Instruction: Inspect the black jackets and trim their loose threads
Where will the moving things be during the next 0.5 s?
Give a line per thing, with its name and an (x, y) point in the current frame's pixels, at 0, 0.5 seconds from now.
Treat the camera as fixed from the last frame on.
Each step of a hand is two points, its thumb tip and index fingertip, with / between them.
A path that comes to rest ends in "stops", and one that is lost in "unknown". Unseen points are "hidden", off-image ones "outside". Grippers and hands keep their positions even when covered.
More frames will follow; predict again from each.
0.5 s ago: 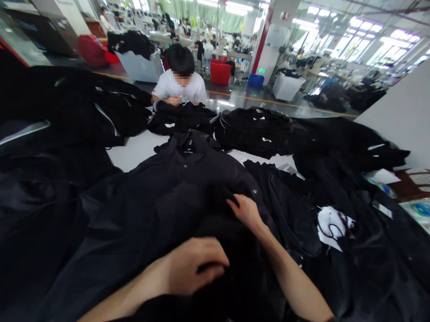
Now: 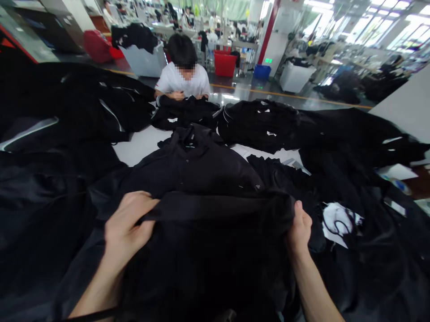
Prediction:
left hand: (159, 214)/(164, 210) (160, 223)/(158, 216)
right hand: (297, 202)/(296, 221) (287, 201)/(275, 204)

